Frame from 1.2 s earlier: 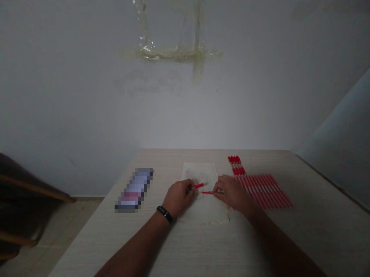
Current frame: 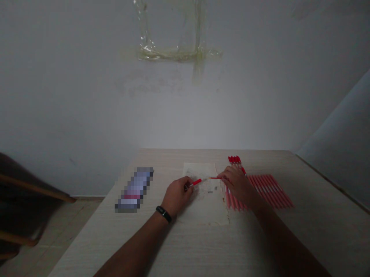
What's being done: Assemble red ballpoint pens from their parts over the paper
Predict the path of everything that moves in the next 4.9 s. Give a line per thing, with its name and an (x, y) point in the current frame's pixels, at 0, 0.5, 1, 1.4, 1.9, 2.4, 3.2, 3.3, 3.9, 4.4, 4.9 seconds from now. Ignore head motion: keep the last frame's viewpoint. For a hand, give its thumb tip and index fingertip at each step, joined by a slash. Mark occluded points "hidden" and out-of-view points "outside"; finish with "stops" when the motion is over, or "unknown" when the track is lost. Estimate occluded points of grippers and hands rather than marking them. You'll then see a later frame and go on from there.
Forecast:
clear pen barrel with red grip: (194, 183) (194, 184) (199, 187) (200, 187) (197, 185) (198, 186) stops
small metal pen spring: (210, 192) (210, 192) (210, 192) (210, 192) (210, 192) (212, 183) hidden hidden hidden hidden hidden
left hand: (192, 188)/(193, 187) (192, 189)/(194, 187) (198, 190)/(200, 188) (199, 190)/(200, 190) (196, 189)/(198, 187) (196, 190)/(198, 189) stops
right hand: (222, 178)/(218, 179) (222, 179)/(217, 180) (214, 185)/(214, 184) (212, 186)/(213, 188) (212, 192)/(213, 193) (217, 184)/(216, 184) (211, 188)/(209, 187) (211, 189)/(209, 186) (212, 188)/(212, 186) (211, 188)/(212, 189) (216, 187)/(214, 185)

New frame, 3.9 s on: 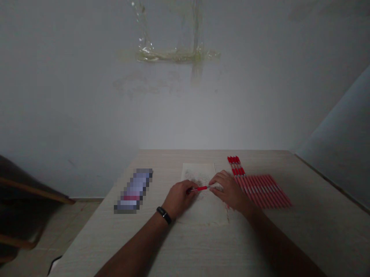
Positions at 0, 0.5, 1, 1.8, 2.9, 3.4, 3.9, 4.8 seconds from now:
right hand: (211, 189)/(211, 187) (211, 188)/(211, 190) (215, 188)/(213, 185) (215, 186)/(214, 185) (210, 185)/(211, 190) (210, 188)/(211, 192) (209, 189)/(211, 190) (207, 186)/(211, 196)

